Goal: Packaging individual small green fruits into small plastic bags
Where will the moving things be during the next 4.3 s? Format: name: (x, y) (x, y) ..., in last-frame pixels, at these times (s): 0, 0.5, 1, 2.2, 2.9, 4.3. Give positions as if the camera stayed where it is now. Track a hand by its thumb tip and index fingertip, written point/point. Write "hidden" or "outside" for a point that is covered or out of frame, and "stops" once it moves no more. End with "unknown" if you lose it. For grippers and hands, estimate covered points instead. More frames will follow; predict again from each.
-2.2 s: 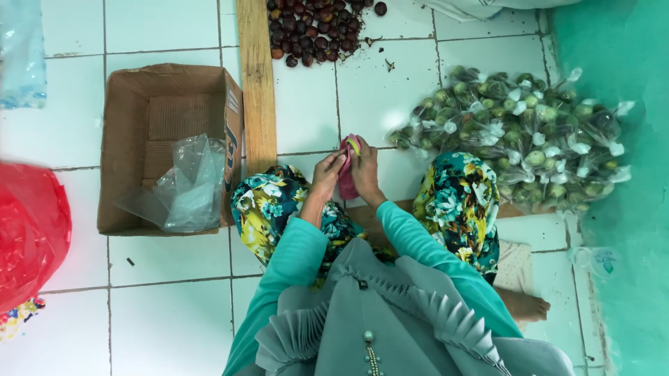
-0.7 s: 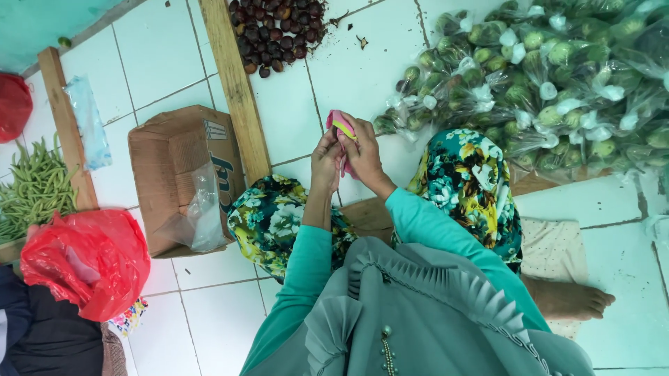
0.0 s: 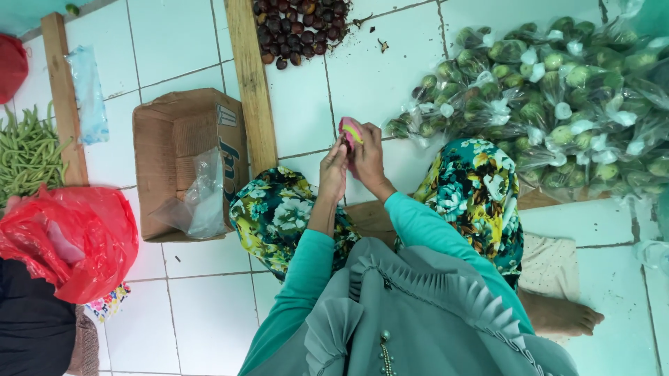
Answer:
pink cloth with yellow trim: (350, 136) (350, 140) (357, 138) (369, 150) (398, 119) (398, 117)
dark round fruit: hidden hidden hidden (352, 145) hidden (362, 128)
left hand: (344, 145)/(342, 134) (345, 147)/(344, 136) (348, 143)/(349, 131) (351, 143)/(353, 134) (335, 120)/(337, 115) (360, 132)/(359, 124)
right hand: (356, 136)/(354, 119) (359, 139)/(361, 120) (361, 135)/(365, 117) (369, 132)/(367, 116) (395, 97)/(389, 87) (395, 96)/(394, 85)

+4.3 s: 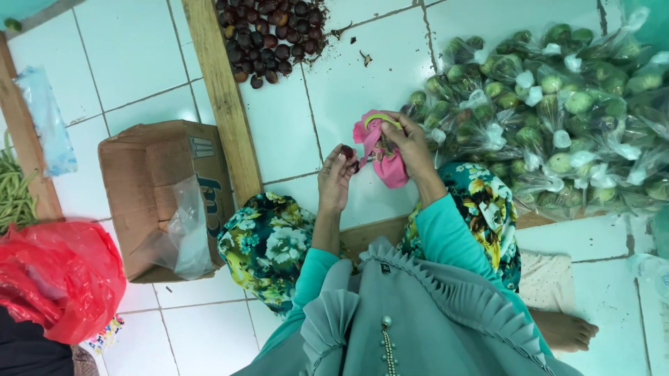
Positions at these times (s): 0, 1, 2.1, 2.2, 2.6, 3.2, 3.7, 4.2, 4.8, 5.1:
pink cloth with yellow trim: (383, 148) (346, 171) (345, 179) (347, 179) (363, 177) (344, 179) (338, 166) (375, 171) (293, 152) (283, 106)
dark round fruit: (346, 153) hidden hidden (339, 174) (344, 178) hidden hidden (355, 186) hidden hidden
left hand: (344, 157)/(343, 147) (336, 166)/(335, 153) (336, 169)/(337, 156) (340, 172)/(339, 158) (336, 177)/(342, 160) (332, 168)/(334, 154) (331, 169)/(338, 158) (352, 174)/(361, 171) (278, 168)/(272, 164) (250, 129)/(244, 122)
right hand: (378, 127)/(376, 114) (334, 175)/(339, 157) (334, 179)/(339, 160) (342, 161)/(344, 148) (362, 152)/(358, 139) (334, 168)/(338, 154) (331, 176)/(330, 160) (381, 139)/(380, 130) (275, 162)/(261, 151) (258, 117)/(246, 109)

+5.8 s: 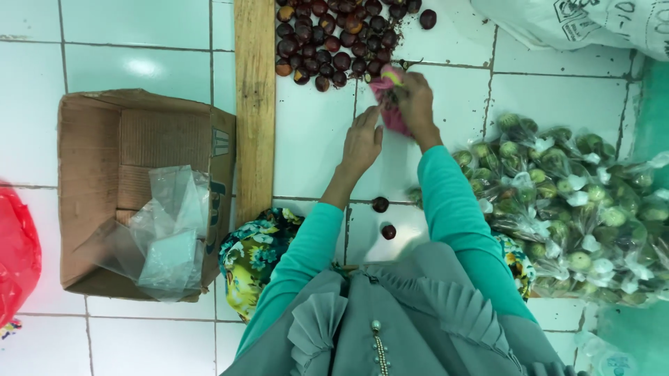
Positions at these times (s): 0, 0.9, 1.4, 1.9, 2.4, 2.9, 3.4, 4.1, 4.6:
pink cloth with yellow trim: (392, 99) (436, 113) (458, 74) (487, 22) (476, 60) (403, 131) (428, 186) (407, 220) (403, 220)
left hand: (381, 126)/(383, 105) (368, 117)/(375, 105) (355, 111)/(363, 100) (359, 78)/(359, 72) (385, 79)/(378, 60) (400, 140)/(405, 130) (418, 202)/(424, 188) (410, 245)/(420, 233) (407, 248)/(411, 235)
right hand: (394, 87)/(397, 77) (464, 98)/(473, 79) unknown

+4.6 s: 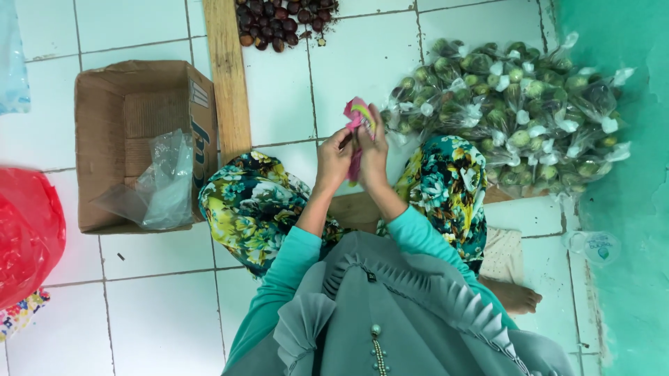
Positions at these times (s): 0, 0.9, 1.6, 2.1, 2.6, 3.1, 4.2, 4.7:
pink cloth with yellow trim: (358, 131) (352, 126) (365, 123) (358, 128) (353, 134) (361, 131) (389, 133) (389, 165)
dark round fruit: hidden hidden (354, 134) (353, 136) (352, 137) (351, 138) (348, 158) (347, 162)
left hand: (357, 140)/(358, 127) (344, 141)/(347, 134) (358, 132)/(359, 129) (358, 128)/(360, 130) (353, 126)/(356, 132) (363, 154)/(356, 138) (353, 162)/(349, 147) (348, 161)/(343, 148)
right hand: (367, 127)/(378, 111) (361, 135)/(366, 114) (363, 133)/(368, 110) (365, 136)/(371, 115) (363, 142)/(371, 121) (365, 130)/(369, 110) (388, 143)/(386, 129) (386, 160)/(391, 163)

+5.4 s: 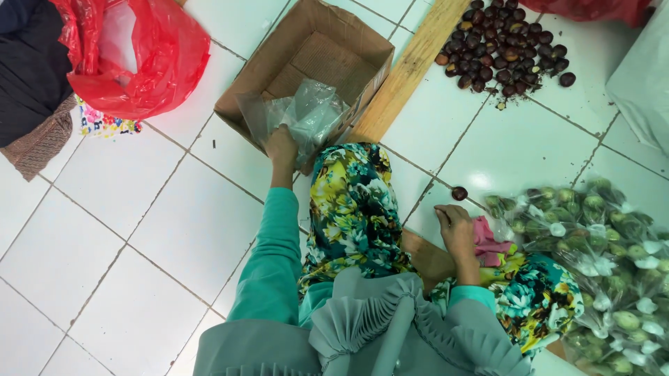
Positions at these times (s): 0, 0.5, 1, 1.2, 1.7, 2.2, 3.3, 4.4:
small clear plastic bag: (287, 117) (285, 113) (285, 119) (282, 122) (388, 135) (432, 203) (445, 230) (443, 228)
left hand: (290, 140)/(286, 132) (293, 119)/(288, 120) (315, 127)/(301, 112) (295, 143)/(286, 141) (387, 142)/(395, 136) (421, 181)/(424, 178) (442, 227)/(443, 214) (433, 217)/(451, 216)
right hand: (437, 210)/(436, 206) (432, 216)/(430, 213) (440, 221)/(438, 218) (439, 221)/(436, 218) (436, 226)/(446, 212) (437, 225)/(440, 218) (448, 231)/(457, 234) (468, 219)/(484, 205)

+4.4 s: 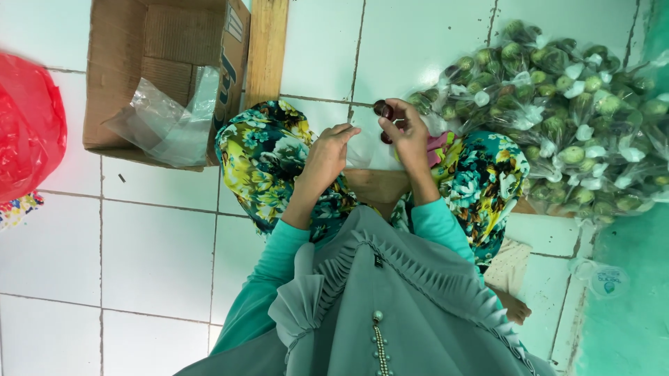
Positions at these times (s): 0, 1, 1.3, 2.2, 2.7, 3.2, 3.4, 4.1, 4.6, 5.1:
dark round fruit: (387, 137) (384, 131) (386, 119) hidden hidden hidden hidden hidden hidden hidden
dark round fruit: (389, 112) (348, 137) (351, 137) hidden hidden hidden hidden hidden hidden hidden
small clear plastic bag: (361, 146) (354, 142) (358, 140) (358, 136) (374, 142) (372, 128) (369, 116) (346, 110) (366, 86) (363, 78)
left hand: (344, 140)/(360, 131) (340, 141)/(354, 123) (343, 140)/(357, 124) (347, 136)/(358, 115) (369, 123)/(380, 102) (371, 106)/(379, 99) (361, 95)/(367, 81) (347, 129)/(329, 86) (390, 125)/(388, 122) (374, 121)/(375, 132)
right hand: (378, 125)/(386, 103) (384, 136)/(383, 127) (378, 126)/(378, 110) (381, 116)/(372, 108) (380, 126)/(398, 99) (378, 112)/(390, 89) (374, 110)/(377, 93) (348, 112)/(348, 110) (337, 55)/(339, 55) (342, 96)/(357, 81)

